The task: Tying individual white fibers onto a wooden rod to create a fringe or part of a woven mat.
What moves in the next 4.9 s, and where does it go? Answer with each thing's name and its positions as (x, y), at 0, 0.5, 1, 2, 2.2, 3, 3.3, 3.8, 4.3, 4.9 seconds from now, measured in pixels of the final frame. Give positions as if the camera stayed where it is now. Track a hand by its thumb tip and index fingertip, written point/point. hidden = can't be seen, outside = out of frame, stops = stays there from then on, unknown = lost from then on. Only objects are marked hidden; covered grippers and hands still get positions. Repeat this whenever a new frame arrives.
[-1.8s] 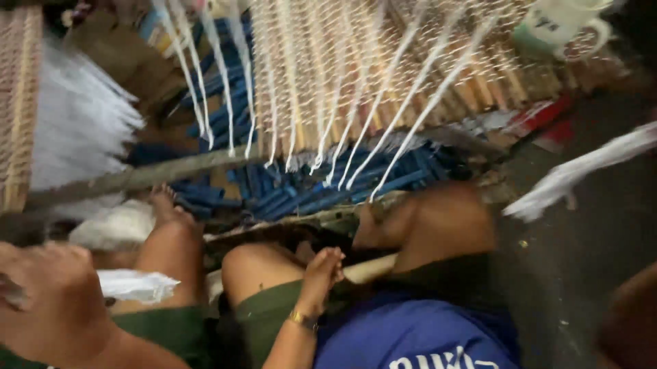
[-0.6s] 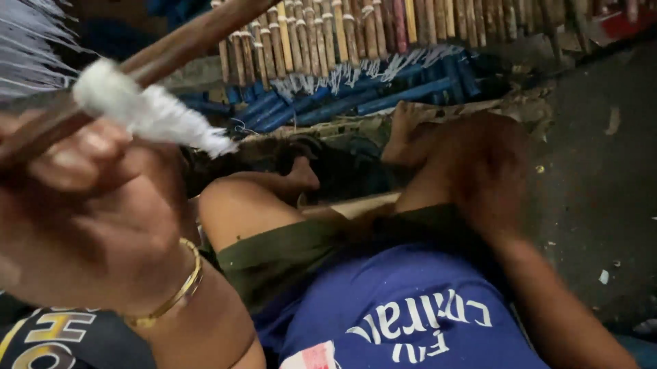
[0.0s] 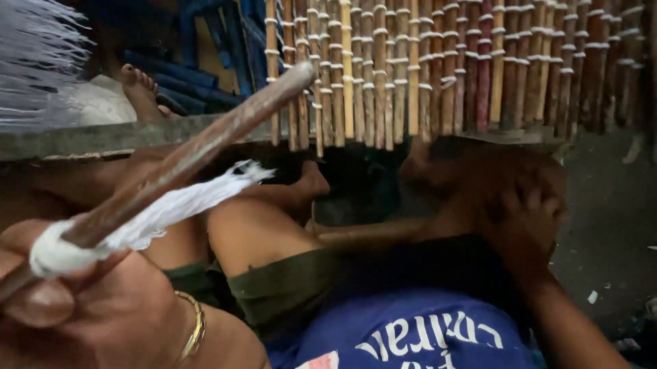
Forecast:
brown wooden rod with white string loops: (154, 182) (180, 204) outside outside outside outside outside outside outside outside
bundle of white fibers: (154, 217) (154, 209) outside outside outside outside outside outside outside outside
left hand: (34, 230)/(58, 296) (23, 290)/(61, 275) outside outside outside outside outside outside outside/(419, 339) (338, 361)/outside
right hand: (481, 210)/(509, 172) (482, 214)/(501, 193) (546, 351)/(590, 356) outside outside outside outside outside outside outside/(505, 366)

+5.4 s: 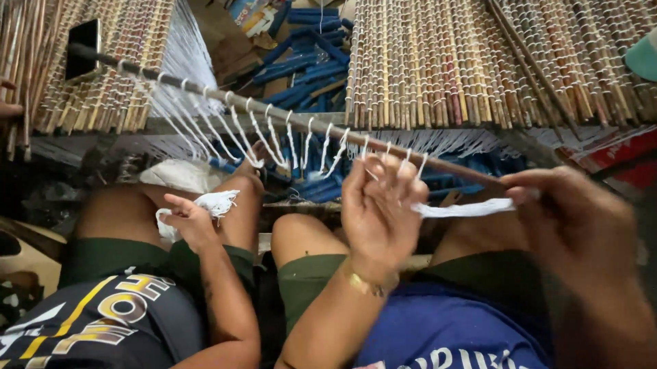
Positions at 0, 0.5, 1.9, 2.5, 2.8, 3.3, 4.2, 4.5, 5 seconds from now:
brown wooden rod with white string loops: (293, 120) (307, 84) (280, 130) (287, 136) (287, 127) (289, 125) (288, 132) (287, 126) (297, 158)
bundle of white fibers: (467, 209) (523, 209) (471, 224) (473, 223) (482, 223) (482, 214) (475, 223) (454, 220) (476, 226)
left hand: (358, 161)/(373, 174) (369, 216)/(374, 224) (459, 212)/(461, 204) (464, 224)/(450, 218) (476, 221)/(490, 215) (480, 226)/(479, 216) (476, 220)/(480, 218) (439, 199)/(451, 202) (401, 183)/(411, 178)
right hand: (519, 190)/(511, 183) (580, 168)/(565, 158) (508, 211)/(494, 196) (509, 212)/(488, 199) (502, 214)/(489, 196) (517, 208)/(493, 193) (495, 215)/(493, 197) (499, 209)/(491, 197) (553, 218)/(545, 207)

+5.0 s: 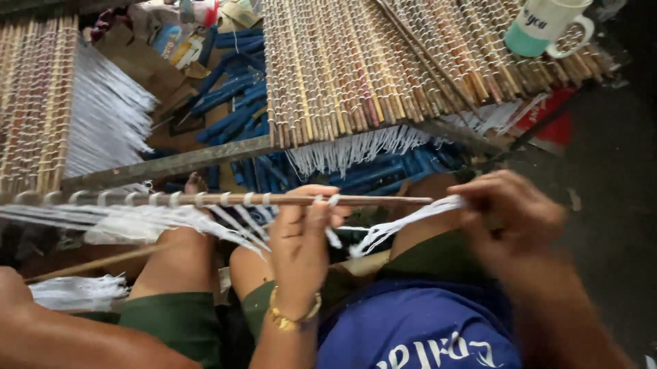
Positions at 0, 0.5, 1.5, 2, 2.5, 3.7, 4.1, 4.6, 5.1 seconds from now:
brown wooden rod with white string loops: (210, 199) (180, 220) (182, 155) (182, 127) (189, 133) (200, 155) (205, 180) (181, 200) (170, 185)
bundle of white fibers: (409, 221) (430, 227) stops
left hand: (320, 201)/(332, 192) (208, 218)/(223, 209) (179, 144)/(191, 168) (186, 116)/(197, 136) (272, 131)/(286, 130) (369, 196)/(385, 193) (423, 217)/(428, 207) (370, 217)/(392, 227) (360, 217)/(375, 246)
right hand: (468, 202)/(458, 193) (510, 242)/(510, 234) (421, 218)/(421, 209) (435, 222)/(439, 216) (414, 160)/(409, 145) (432, 189)/(451, 183) (449, 202)/(442, 182) (449, 213)/(427, 194) (435, 215)/(409, 196)

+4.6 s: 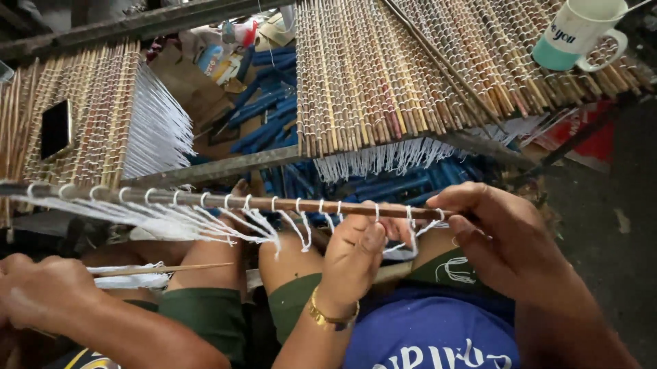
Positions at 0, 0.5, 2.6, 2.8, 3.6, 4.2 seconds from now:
brown wooden rod with white string loops: (221, 201) (210, 190) (106, 9) (95, 8) (240, 70) (258, 70)
left hand: (381, 222)/(403, 233) (373, 222)/(387, 250) (86, 38)/(87, 20) (63, 47)/(65, 31) (201, 148)/(209, 146) (218, 153)/(225, 147)
right hand: (456, 222)/(436, 204) (442, 222)/(419, 204) (440, 216)/(441, 224) (394, 277)/(389, 278) (390, 266)/(382, 261) (390, 266)/(381, 262)

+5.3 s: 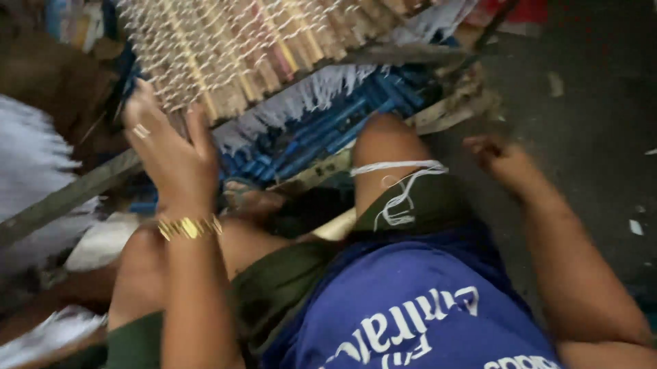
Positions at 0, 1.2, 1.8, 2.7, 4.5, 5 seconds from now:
brown wooden rod with white string loops: (139, 56) (128, 38) stops
bundle of white fibers: (404, 169) (368, 199) (348, 221) (301, 219) (296, 232) (282, 224)
left hand: (204, 109)/(150, 88) (360, 198)/(362, 183) (346, 193)/(348, 199) (216, 219)/(244, 221) (304, 223)/(305, 232) (283, 220)/(281, 224)
right hand: (471, 148)/(463, 143) (374, 199)/(371, 156) (360, 214)/(353, 192) (384, 189)/(378, 200) (411, 9)/(426, 26) (347, 186)/(342, 183)

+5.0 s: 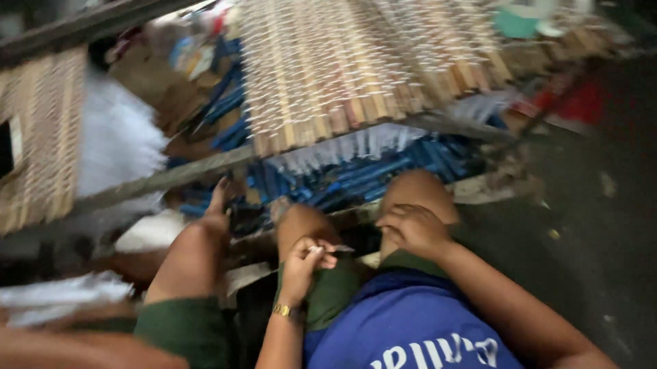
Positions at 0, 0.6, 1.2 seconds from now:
right hand: (385, 231)/(381, 227) (379, 226)/(375, 222) (418, 168)/(412, 164)

